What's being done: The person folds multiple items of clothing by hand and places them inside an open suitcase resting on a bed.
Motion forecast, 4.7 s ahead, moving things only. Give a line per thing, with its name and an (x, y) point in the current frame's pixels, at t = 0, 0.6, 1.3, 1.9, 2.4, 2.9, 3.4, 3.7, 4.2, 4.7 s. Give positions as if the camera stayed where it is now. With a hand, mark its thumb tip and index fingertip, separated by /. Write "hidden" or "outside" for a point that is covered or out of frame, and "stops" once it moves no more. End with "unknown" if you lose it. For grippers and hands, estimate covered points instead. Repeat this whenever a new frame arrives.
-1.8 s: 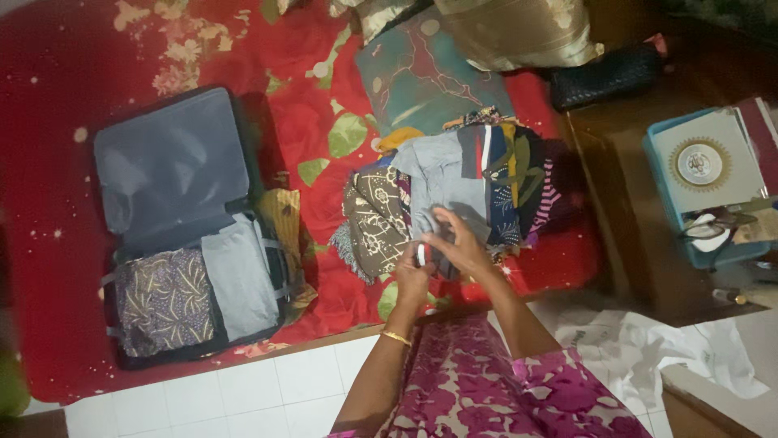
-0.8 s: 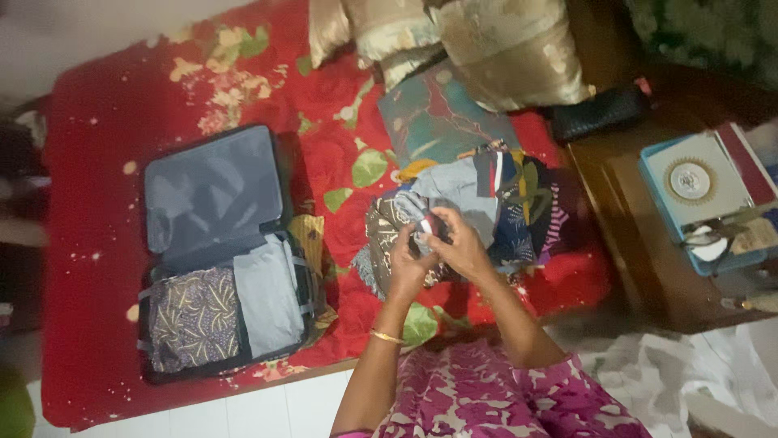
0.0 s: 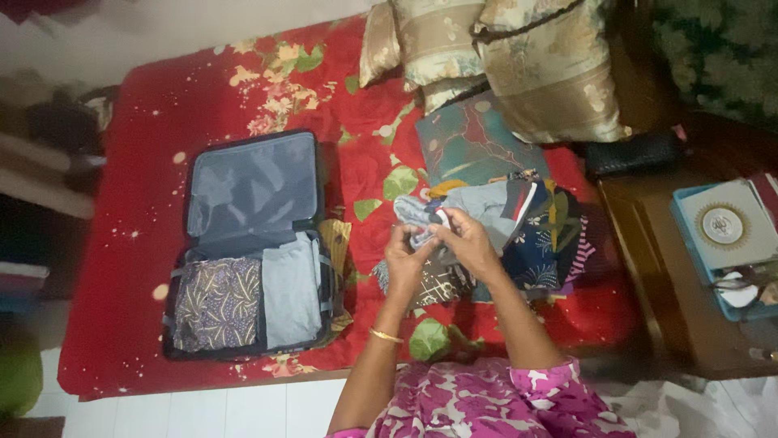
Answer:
grey trousers with red and white side stripe: (468, 209) (399, 226) (382, 240) (383, 285) (389, 300) (409, 265) (412, 267) (410, 266) (385, 266) (391, 274)
left hand: (436, 241)/(422, 232) (338, 232)/(326, 228) (281, 229)/(277, 215) (335, 232)/(335, 223) (378, 247)/(356, 225) (391, 261)/(380, 227) (394, 263)/(385, 240) (377, 267)/(372, 249) (366, 255)/(357, 223) (390, 253)/(395, 241)
right hand: (436, 230)/(434, 219) (444, 197)/(444, 184) (459, 196)/(459, 190) (424, 271)/(417, 276) (403, 295)/(400, 293) (414, 253)/(408, 242) (416, 248)/(407, 236) (410, 244)/(405, 232) (392, 246)/(381, 233) (399, 247)/(393, 236)

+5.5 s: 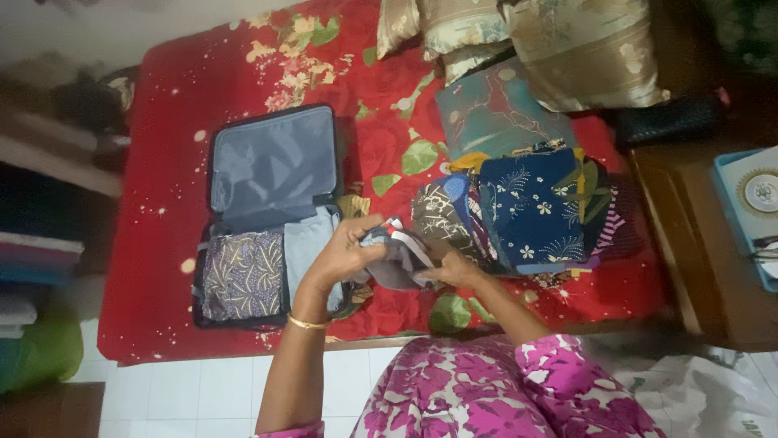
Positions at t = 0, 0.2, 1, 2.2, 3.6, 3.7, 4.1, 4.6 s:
grey trousers with red and white side stripe: (397, 257) (388, 257) (388, 243) (410, 210) (498, 209) (497, 207) (493, 220) (491, 220)
left hand: (384, 250)/(390, 241) (374, 253)/(383, 241) (325, 247)/(327, 231) (325, 241)/(326, 232) (445, 253)/(451, 231) (457, 243)/(460, 221) (467, 208)/(464, 185) (463, 208)/(459, 198)
right hand: (418, 276)/(416, 244) (413, 280)/(410, 252) (461, 238)/(462, 226) (493, 158)/(483, 150) (532, 202)/(529, 200) (528, 188)/(525, 188) (500, 174)/(494, 162) (485, 188)/(481, 181)

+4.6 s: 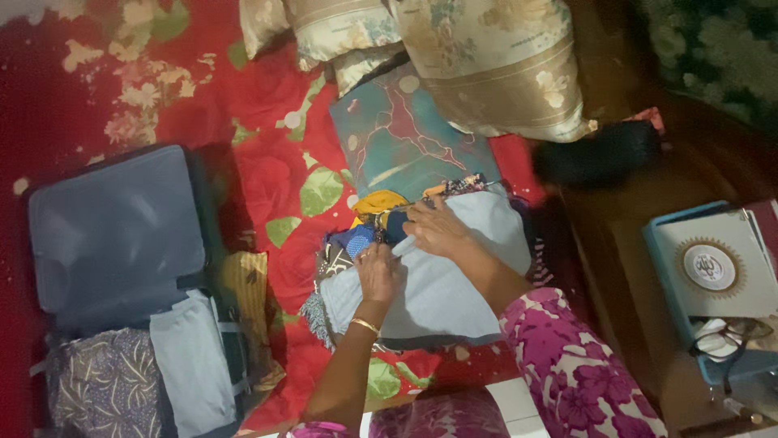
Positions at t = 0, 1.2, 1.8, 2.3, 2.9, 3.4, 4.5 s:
grey trousers with red and white side stripe: (432, 280) (456, 282) (449, 291) (438, 289) (440, 283) (433, 289) (416, 292)
left hand: (397, 264)/(390, 252) (397, 298)/(395, 278) (363, 293)/(356, 278) (347, 302)/(331, 294) (358, 311)/(339, 295) (345, 314)/(344, 304) (341, 313)/(335, 295)
right hand: (418, 242)/(413, 232) (530, 263)/(525, 258) (472, 299)/(470, 278) (427, 324)/(424, 294) (402, 326)/(401, 300) (393, 320)/(395, 303) (349, 310)/(356, 289)

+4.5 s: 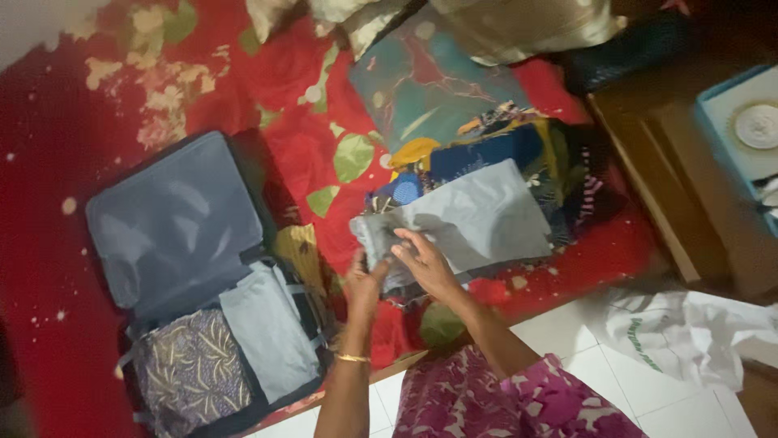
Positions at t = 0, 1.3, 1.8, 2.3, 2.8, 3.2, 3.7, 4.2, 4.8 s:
grey trousers with red and white side stripe: (459, 225) (480, 223) (475, 227) (486, 220) (469, 214) (453, 188) (425, 226) (417, 231) (416, 233)
left hand: (388, 259)/(379, 243) (430, 230)/(423, 203) (430, 216)/(418, 201) (438, 221)/(427, 228) (427, 224)/(427, 225) (403, 183)/(406, 178) (396, 257)/(394, 258) (404, 261)/(393, 256) (409, 271)/(404, 260)
right hand: (397, 251)/(399, 233) (516, 223)/(505, 208) (504, 214)/(501, 202) (433, 264)/(454, 234) (500, 255)/(494, 244) (508, 168)/(495, 156) (476, 250)/(461, 244) (453, 240)/(465, 210) (453, 232)/(462, 221)

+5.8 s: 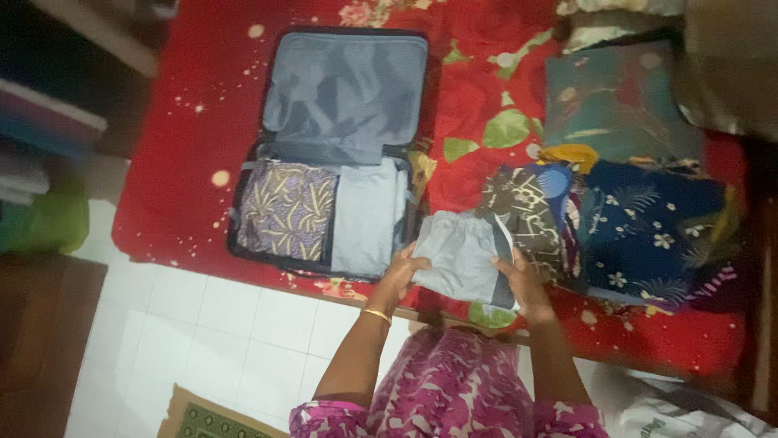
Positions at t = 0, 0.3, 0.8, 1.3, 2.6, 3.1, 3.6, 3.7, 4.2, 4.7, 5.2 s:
grey trousers with red and white side stripe: (463, 257) (418, 249) (368, 233) (355, 213) (354, 216) (340, 229) stops
left hand: (429, 263)/(434, 243) (389, 262)/(391, 239) (340, 253)/(339, 231) (327, 229)/(330, 204) (340, 260)/(340, 229) (354, 273)/(352, 243) (421, 304)/(425, 273) (436, 309)/(443, 278) (478, 326)/(494, 296) (478, 310)/(489, 278) (486, 316)/(481, 270)
right hand: (495, 256)/(497, 244) (448, 250)/(447, 238) (387, 229)/(386, 214) (376, 218)/(386, 199) (363, 250)/(364, 221) (370, 266)/(377, 238) (437, 289)/(453, 261) (455, 292)/(471, 264) (503, 304)/(522, 278) (507, 297)/(513, 273) (493, 297)/(488, 270)

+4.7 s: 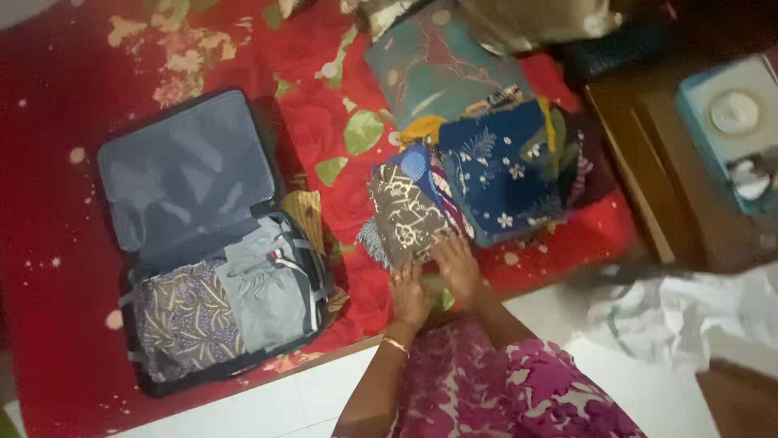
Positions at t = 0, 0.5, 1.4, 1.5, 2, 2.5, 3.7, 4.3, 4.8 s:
brown batik cloth with cream pattern: (407, 217) (407, 217) (407, 217) (395, 203) (400, 201) (404, 235) (475, 221) (483, 195) (479, 170)
left hand: (424, 286)/(418, 255) (436, 286)/(412, 249) (428, 272)/(406, 247) (428, 273)/(402, 243) (400, 251)/(393, 245) (403, 218)/(392, 217) (418, 234)/(417, 219) (411, 204)/(410, 201) (449, 161)/(448, 145)
right hand: (441, 262)/(434, 240) (434, 266)/(418, 246) (425, 251)/(413, 242) (422, 251)/(412, 243) (417, 218)/(412, 216) (411, 211)/(397, 198) (471, 203)/(466, 186) (489, 172)/(486, 155) (514, 179)/(523, 161)

